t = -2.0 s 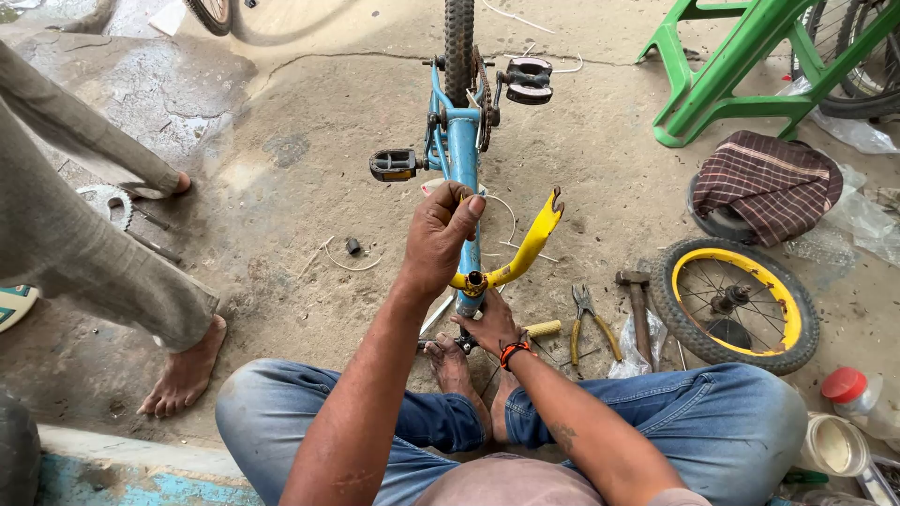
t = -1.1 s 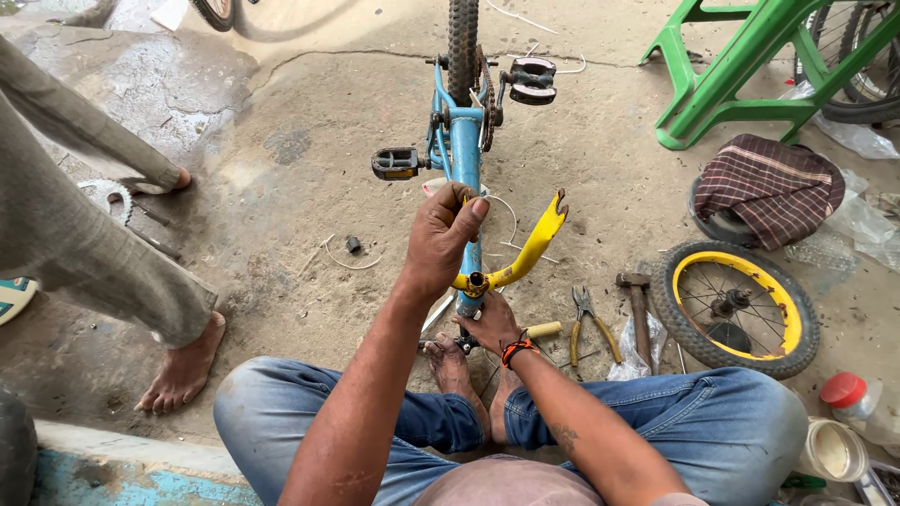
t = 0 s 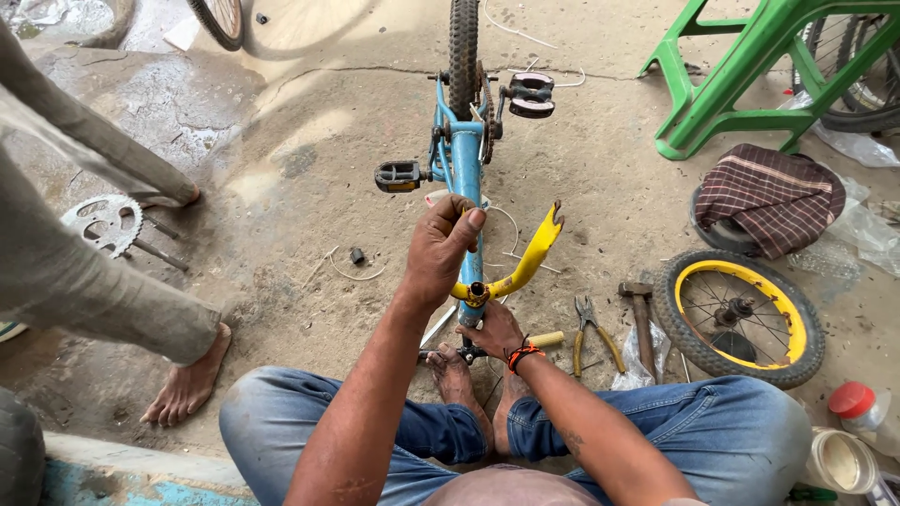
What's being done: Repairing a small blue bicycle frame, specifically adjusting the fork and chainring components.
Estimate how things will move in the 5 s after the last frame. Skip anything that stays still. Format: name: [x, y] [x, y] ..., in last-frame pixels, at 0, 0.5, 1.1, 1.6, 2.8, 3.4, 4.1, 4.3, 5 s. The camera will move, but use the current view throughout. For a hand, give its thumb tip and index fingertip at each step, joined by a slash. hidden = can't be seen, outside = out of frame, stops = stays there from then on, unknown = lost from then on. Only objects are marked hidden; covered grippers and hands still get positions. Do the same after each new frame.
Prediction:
wooden-handled hammer: [643, 322] [639, 299] [632, 305] [700, 269] [500, 301] [675, 280] [626, 331] stops
left hand: [478, 214]/[479, 222] [400, 234]/[455, 257] [402, 238]/[448, 266] [480, 274]/[475, 258] [480, 238]/[464, 255] [477, 238]/[462, 257] [444, 247]/[440, 258] [438, 249]/[436, 261] [465, 244]/[454, 269]
right hand: [456, 330]/[471, 304] [613, 312]/[628, 310] [611, 334]/[623, 303] [719, 276]/[689, 259] [504, 324]/[489, 316] [642, 304]/[654, 284] [568, 333]/[581, 325] [575, 328]/[589, 314] [454, 320]/[479, 298]

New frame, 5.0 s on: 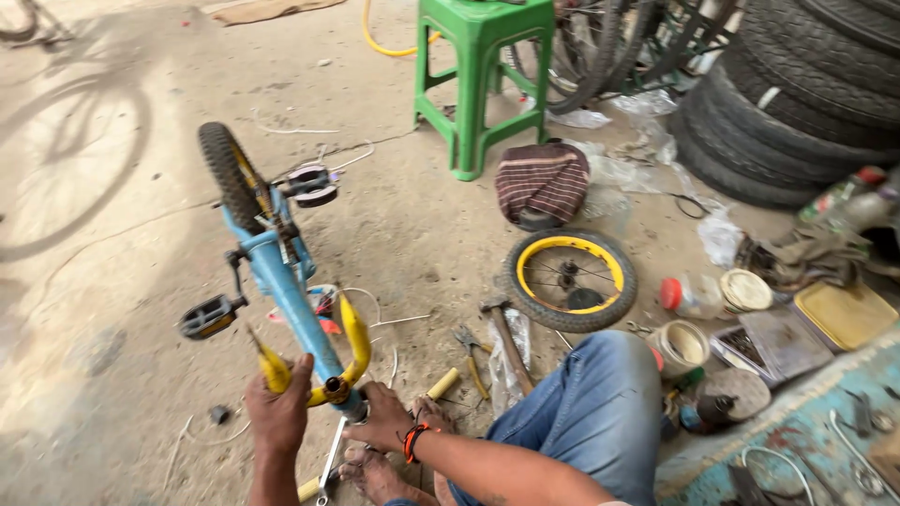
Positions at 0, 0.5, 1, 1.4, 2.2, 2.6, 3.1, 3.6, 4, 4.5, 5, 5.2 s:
small blue bicycle with yellow fork: [288, 298] [288, 298] [281, 297] [279, 300] [253, 344] [239, 340] [244, 323] [253, 314] [255, 307] [259, 319] [276, 334] [287, 316]
left hand: [307, 358]/[307, 387] [314, 363]/[310, 382] [321, 365]/[317, 385] [322, 366]/[319, 389] [344, 340]/[329, 347] [322, 335]/[312, 338] [319, 339]/[309, 354] [318, 338]/[309, 352] [316, 334]/[305, 349] [311, 335]/[298, 351] [286, 345]/[268, 331] [239, 315]/[253, 323]
right hand: [344, 432]/[360, 395] [342, 440]/[353, 399] [338, 440]/[346, 403] [343, 444]/[351, 414] [455, 232]/[437, 242] [355, 253]/[340, 292] [321, 273]/[317, 294] [311, 272]/[306, 294] [308, 269]/[305, 288] [302, 265]/[300, 293] [343, 267]/[325, 263] [343, 313]/[349, 283]

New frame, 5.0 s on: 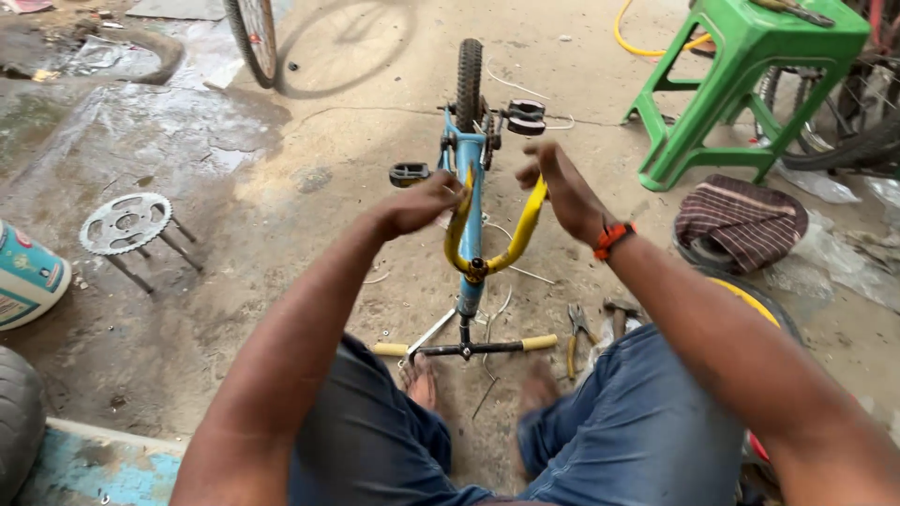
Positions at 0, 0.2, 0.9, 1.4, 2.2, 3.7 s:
small blue bicycle with yellow fork: [470, 183] [482, 174] [472, 188] [469, 178] [398, 230] [379, 214]
left hand: [469, 198]/[455, 189] [443, 166]/[441, 185] [494, 176]/[472, 183] [483, 166]/[478, 173] [364, 200]/[356, 224] [435, 171]/[416, 189]
right hand: [547, 149]/[525, 151] [523, 193]/[533, 178] [518, 210]/[514, 238] [540, 149]/[546, 184] [498, 139]/[497, 148] [529, 121]/[526, 132]

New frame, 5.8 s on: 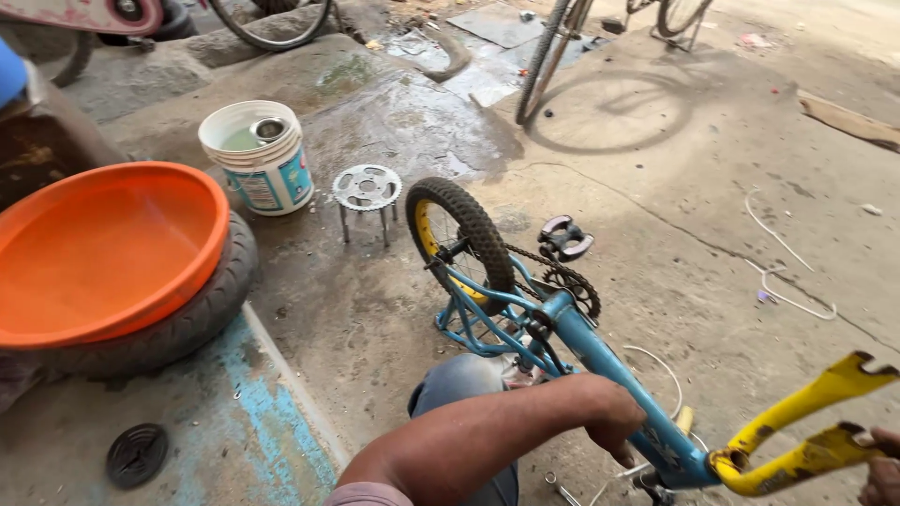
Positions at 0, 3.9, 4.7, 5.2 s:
small blue bicycle with yellow fork: [598, 358] [612, 329] stops
metal sprocket stand with four legs: [367, 188] [810, 266] outside outside
left hand: [626, 473]/[615, 432] [668, 193]/[659, 190] outside [895, 272]/[887, 271]
right hand: [868, 449]/[876, 434] outside outside outside

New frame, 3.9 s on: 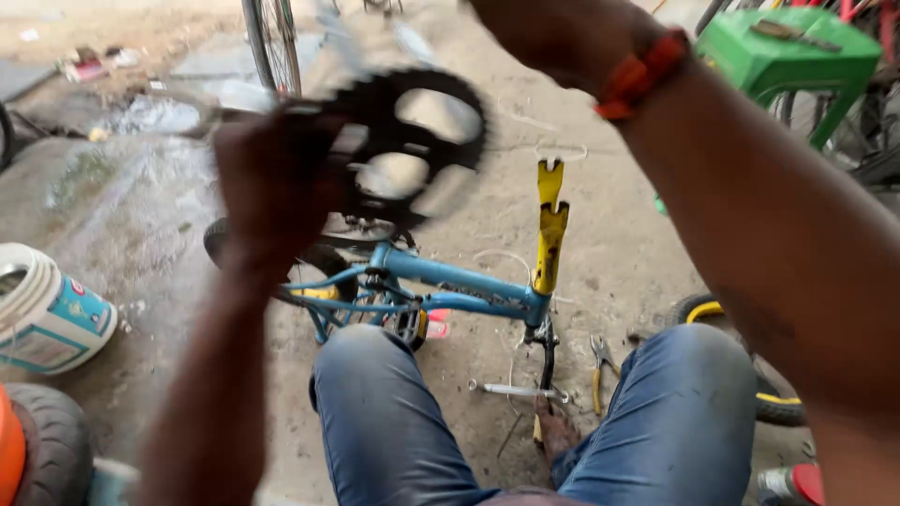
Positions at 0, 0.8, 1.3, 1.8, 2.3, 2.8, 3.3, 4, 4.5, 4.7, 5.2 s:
metal sprocket stand with four legs: [394, 148] [534, 166] [534, 182] [527, 240] [528, 273] [524, 271] [528, 275] [537, 271] [536, 258] stops
left hand: [329, 152]/[322, 154] [491, 95]/[492, 86] [507, 123]/[505, 125] [509, 192]/[507, 199] [478, 228]/[504, 247] [499, 306]/[504, 329] [509, 327]/[508, 349] [518, 334]/[517, 344] [515, 334]/[511, 330] [518, 341]/[511, 329] [512, 334]/[518, 339]
right hand: [425, 7]/outside [607, 44]/[599, 86] [614, 109]/[599, 134] [592, 180]/[580, 200] [602, 246]/[584, 267] [610, 315]/[594, 350] [577, 330]/[568, 335] [574, 352]/[574, 358] [579, 342]/[575, 349] [578, 342]/[574, 350] [581, 337]/[581, 348]

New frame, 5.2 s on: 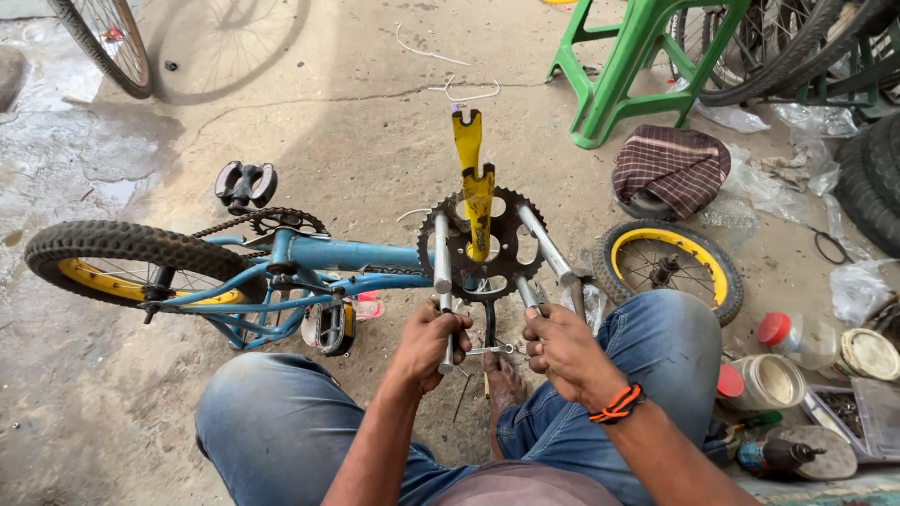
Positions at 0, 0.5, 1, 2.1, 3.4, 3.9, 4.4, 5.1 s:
metal sprocket stand with four legs: [482, 245] [480, 247] [481, 228] [488, 235] [485, 224] [485, 224] [486, 216] [488, 223]
left hand: [456, 316]/[463, 320] [432, 292]/[432, 299] [481, 159]/[459, 186] [501, 185]/[469, 201] [495, 166]/[475, 175] [498, 164]/[473, 174] [501, 165]/[475, 178] [505, 175]/[479, 185]
right hand: [529, 311]/[530, 322] [534, 305]/[531, 317] [523, 282]/[533, 297] [519, 298]/[526, 307] [488, 309]/[531, 286] [516, 284]/[531, 310] [515, 288]/[523, 285] [520, 299]/[525, 291]

